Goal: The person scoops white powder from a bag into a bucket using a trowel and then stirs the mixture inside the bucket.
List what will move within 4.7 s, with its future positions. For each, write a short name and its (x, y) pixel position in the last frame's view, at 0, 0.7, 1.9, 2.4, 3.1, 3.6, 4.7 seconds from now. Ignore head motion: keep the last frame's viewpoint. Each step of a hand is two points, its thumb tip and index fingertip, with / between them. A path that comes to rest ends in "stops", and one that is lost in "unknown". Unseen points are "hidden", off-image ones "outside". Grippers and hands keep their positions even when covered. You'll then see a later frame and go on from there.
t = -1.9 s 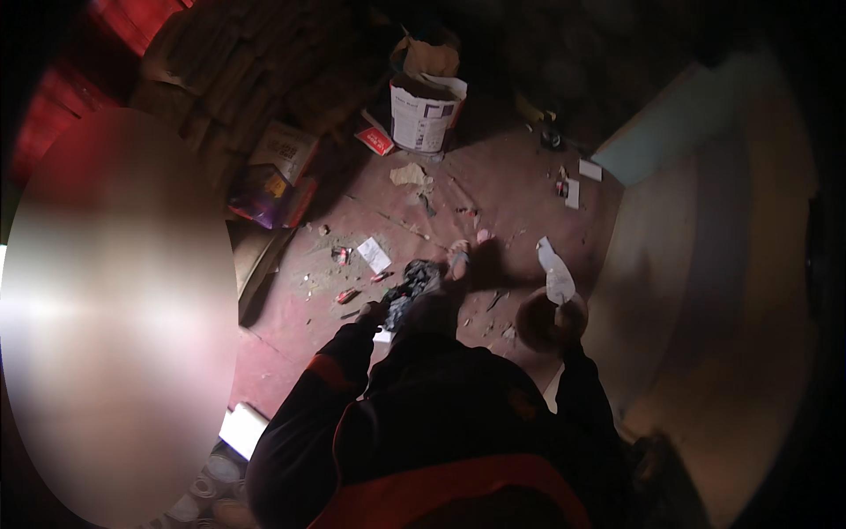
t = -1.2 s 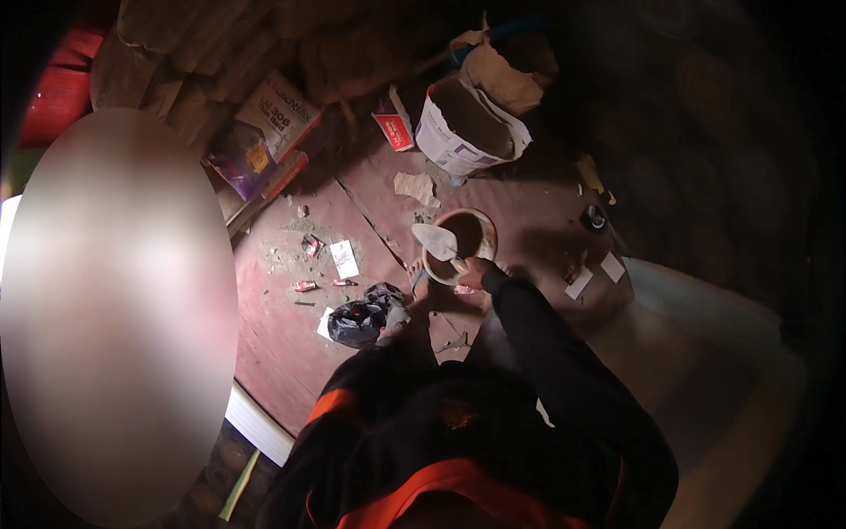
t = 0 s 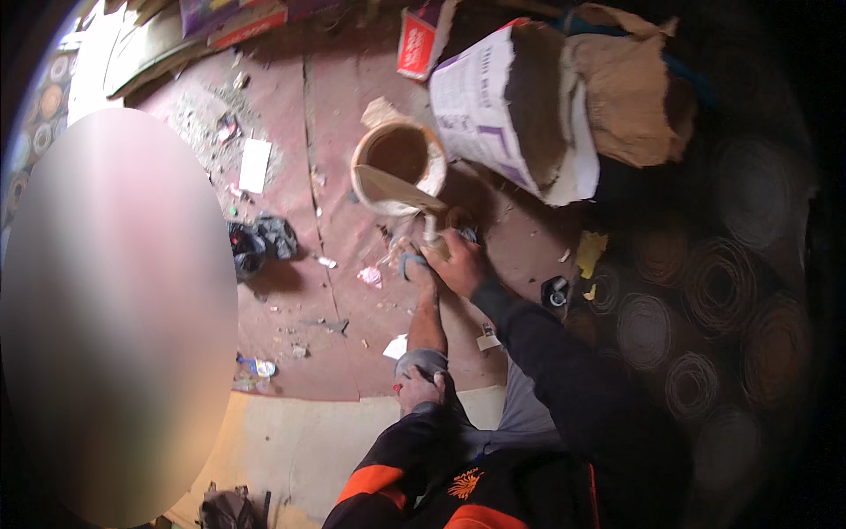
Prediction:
metal trowel with wooden handle: (410, 201) (546, 167) (529, 177) (528, 169) (549, 151) (556, 152) (430, 188)
left hand: (438, 376)/(407, 368) (459, 375)/(426, 371) stops
right hand: (429, 255)/(438, 240) (553, 179)/(563, 184) (520, 170)/(525, 191) (532, 171)/(528, 187) (568, 168)/(556, 177) (576, 169)/(561, 176) (451, 199)/(449, 210)

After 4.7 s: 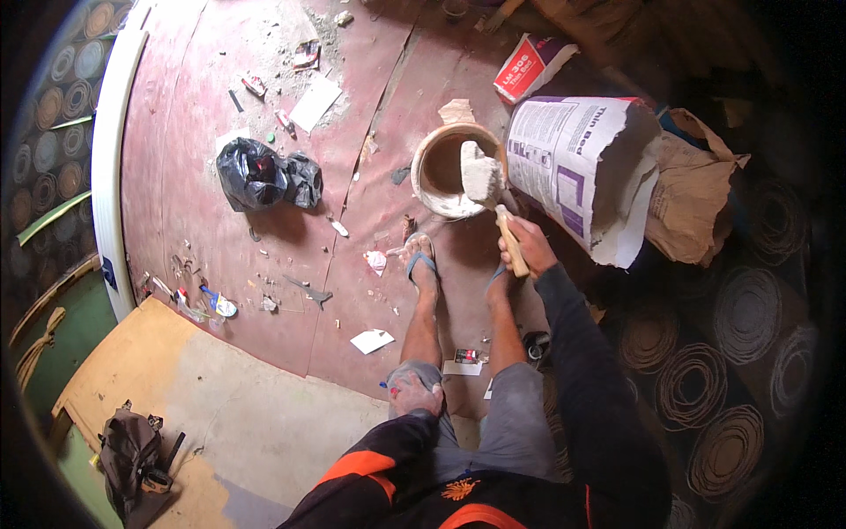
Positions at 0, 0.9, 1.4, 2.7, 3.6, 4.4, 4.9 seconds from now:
metal trowel with wooden handle: (493, 200) (449, 195) (455, 188) (592, 195) hidden (591, 178) (623, 202)
right hand: (509, 218)/(500, 227) (446, 196)/(448, 210) (452, 202)/(464, 201) (584, 204)/(586, 206) (563, 189)/(563, 189) (593, 180)/(583, 190) (630, 219)/(614, 227)

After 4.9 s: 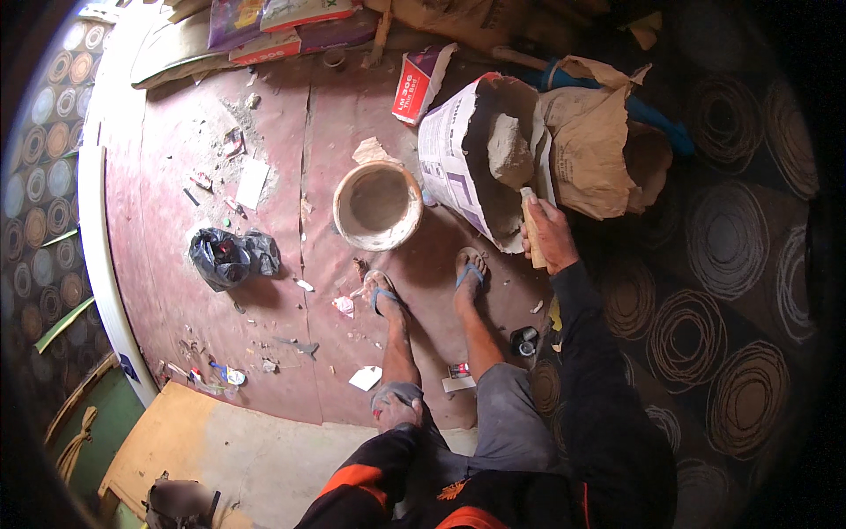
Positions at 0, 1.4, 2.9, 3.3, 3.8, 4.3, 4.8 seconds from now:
metal trowel with wooden handle: (521, 181) (382, 218) (378, 225) (384, 212) (412, 238) (526, 181) hidden
right hand: (531, 196)/(522, 209) (385, 227)/(390, 238) (377, 224)/(383, 236) (389, 211)/(386, 224) (423, 271)/(433, 267) (529, 206)/(539, 202) (491, 192)/(499, 193)

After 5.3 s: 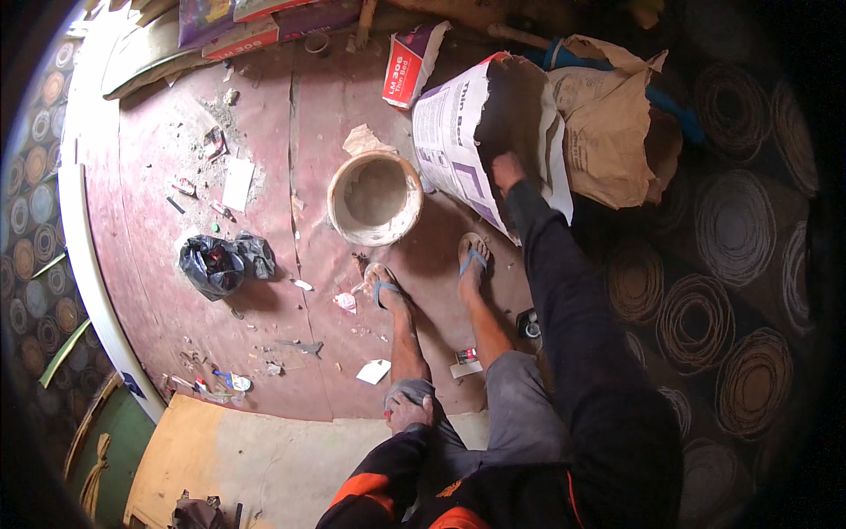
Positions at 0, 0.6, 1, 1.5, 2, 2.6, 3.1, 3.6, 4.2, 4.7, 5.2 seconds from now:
metal trowel with wooden handle: hidden (511, 156) (529, 170) (542, 172) (417, 205) (379, 200) (376, 205) (396, 208) (535, 164) (513, 161) (492, 158)
right hand: (486, 168)/(489, 168) (520, 169)/(512, 186) (540, 191)/(530, 202) (557, 207)/(545, 220) (432, 232)/(430, 234) (378, 216)/(390, 212) (380, 224)/(391, 215) (415, 237)/(423, 225) (534, 192)/(544, 181) (500, 183)/(509, 186) (486, 169)/(488, 174)

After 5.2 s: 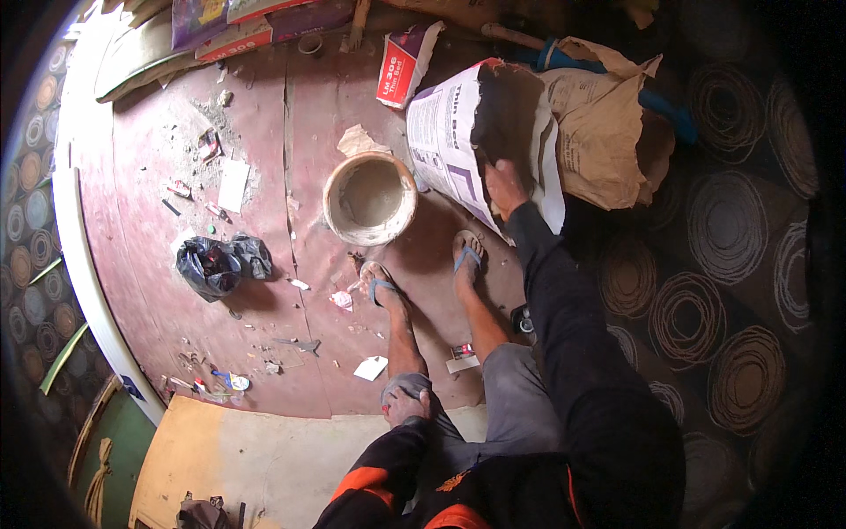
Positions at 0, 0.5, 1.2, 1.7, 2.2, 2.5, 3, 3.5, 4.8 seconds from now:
metal trowel with wooden handle: (485, 159) (541, 208) (504, 192) (513, 168) (491, 162) (494, 161) (502, 159) (521, 173) (409, 214)
right hand: (480, 169)/(482, 174) (543, 230)/(556, 225) (506, 205)/(514, 215) (506, 184)/(517, 178) (485, 174)/(482, 170) (479, 160)/(479, 160) (508, 177)/(500, 182) (528, 197)/(519, 198) (423, 239)/(421, 234)

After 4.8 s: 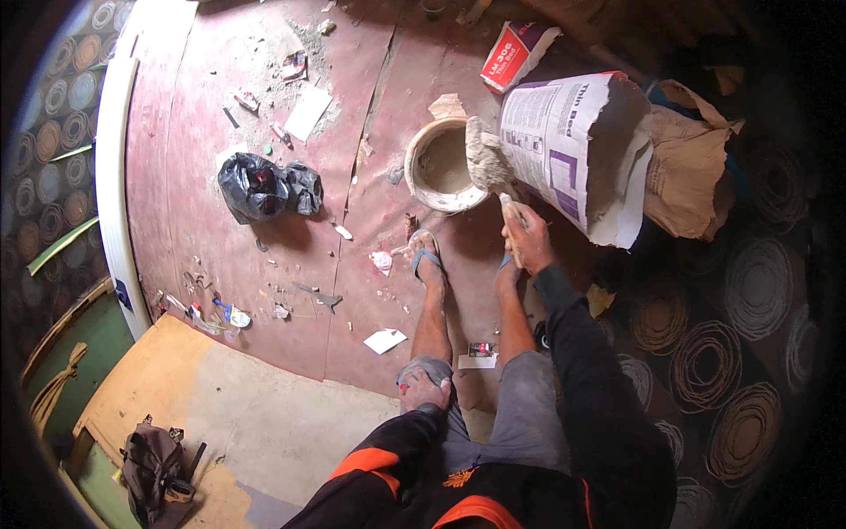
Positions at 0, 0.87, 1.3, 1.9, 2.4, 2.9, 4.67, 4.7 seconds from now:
metal trowel with wooden handle: (500, 185) (453, 168) (452, 165) (484, 171) (625, 205) hidden (631, 188) (634, 192)
right hand: (508, 212)/(504, 209) (454, 180)/(464, 182) (455, 180)/(466, 179) (498, 199)/(506, 189) (620, 244)/(630, 234) (579, 178)/(576, 183) (635, 214)/(624, 220) (639, 216)/(627, 224)

